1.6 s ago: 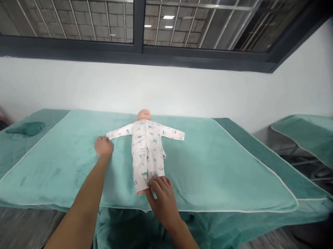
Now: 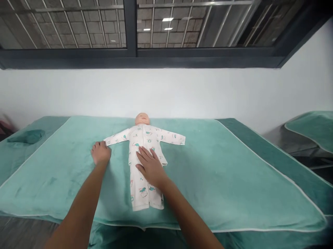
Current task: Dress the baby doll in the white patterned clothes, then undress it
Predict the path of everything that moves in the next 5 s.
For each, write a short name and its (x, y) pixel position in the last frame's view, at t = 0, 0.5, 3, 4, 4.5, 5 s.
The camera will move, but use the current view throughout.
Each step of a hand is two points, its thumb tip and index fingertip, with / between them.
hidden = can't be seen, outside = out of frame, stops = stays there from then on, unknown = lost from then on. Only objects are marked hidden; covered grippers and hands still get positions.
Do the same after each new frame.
left hand: (105, 146)/(104, 143) (104, 146)/(103, 144) (104, 148)/(104, 143) (92, 161)/(94, 155) outside outside
right hand: (137, 163)/(134, 152) (149, 179)/(142, 170) unknown

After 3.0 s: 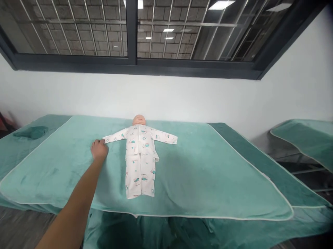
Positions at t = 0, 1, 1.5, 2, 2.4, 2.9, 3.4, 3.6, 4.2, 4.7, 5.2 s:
bundle of cream baby clothes: hidden hidden outside outside (92, 188) (186, 148) (181, 152) stops
left hand: (103, 144)/(104, 140) (93, 155)/(94, 149) outside outside (80, 195)/(61, 187) (113, 176)/(111, 164) (128, 152)/(131, 150) (135, 132)/(138, 130) (136, 129)/(141, 126) (140, 131)/(142, 132) (142, 133)/(142, 134)

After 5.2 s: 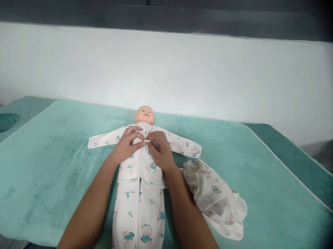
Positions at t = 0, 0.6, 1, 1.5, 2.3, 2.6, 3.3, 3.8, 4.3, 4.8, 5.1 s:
baby doll: (142, 157) (142, 157) (142, 157) (142, 157) (142, 157) (138, 150) (155, 146) (145, 151) (138, 147) (137, 144) (136, 143)
white baby shirt with teal print: (143, 155) (143, 155) (157, 156) (165, 154) (168, 144) (167, 144) (126, 150) (172, 143) (168, 160) stops
left hand: (145, 142)/(144, 142) (141, 159)/(143, 158) (136, 143)/(126, 147) (109, 133)/(114, 129) (117, 130)/(119, 127) (118, 131)/(120, 130) (114, 131)/(118, 133) (123, 130)/(124, 123) (118, 131)/(117, 127) (158, 136)/(161, 134) (162, 135)/(164, 134)
right hand: (151, 142)/(147, 142) (142, 155)/(147, 157) (157, 137)/(161, 151) (168, 137)/(167, 136) (135, 125)/(135, 123) (124, 135)/(126, 133) (152, 124)/(149, 120) (135, 128)/(130, 124) (174, 141)/(169, 132) (168, 133)/(163, 129) (172, 133)/(167, 130)

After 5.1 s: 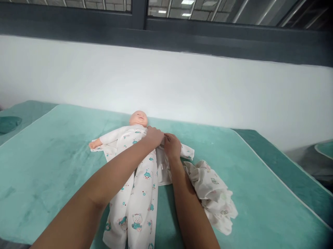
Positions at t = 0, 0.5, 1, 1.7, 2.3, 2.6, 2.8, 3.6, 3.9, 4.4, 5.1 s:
baby doll: (134, 147) (126, 145) (125, 156) stops
white baby pants with teal print: (134, 197) (134, 197) (128, 188) (126, 201) (126, 203) (125, 207) (124, 206) (123, 213) (125, 216) outside hidden
left hand: (158, 139)/(160, 138) (146, 132)/(151, 129) (125, 137)/(125, 131) (120, 145)/(117, 155) (114, 179)/(113, 168) (109, 179)/(108, 178) (114, 186)/(112, 171) (112, 219)/(111, 190) outside/(118, 198) outside unknown
right hand: (167, 137)/(163, 134) (181, 135)/(181, 132) (141, 142)/(139, 134) (143, 152)/(147, 160) (140, 176)/(144, 168) (144, 177)/(145, 176) (137, 191)/(140, 177) (134, 232)/(139, 194) outside/(135, 205) outside unknown

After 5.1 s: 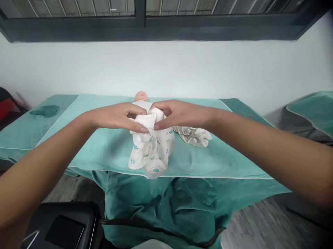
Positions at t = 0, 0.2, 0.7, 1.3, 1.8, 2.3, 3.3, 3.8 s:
baby doll: (142, 104) (142, 104) (142, 104) (142, 104) (142, 104) (142, 117) (100, 108) (101, 109)
white baby shirt with teal print: (164, 120) (164, 120) (164, 120) (164, 120) (164, 120) (164, 120) (164, 120) (151, 123)
white baby pants with teal print: (151, 144) (147, 142) (162, 155) (159, 133) (129, 123) (122, 139) (122, 139) (124, 141)
left hand: (146, 132)/(140, 130) (139, 131)/(136, 127) (150, 108)/(136, 104) (138, 99)/(127, 104) (130, 92)/(124, 67) (137, 122)/(136, 123) (95, 113)/(94, 114) (117, 131)/(127, 123)
right hand: (152, 129)/(156, 123) (154, 125)/(162, 114) (163, 121)/(172, 112) (181, 104)/(197, 108) (125, 68)/(123, 81) (145, 103)/(149, 99) (111, 97)/(114, 93) (146, 119)/(143, 117)

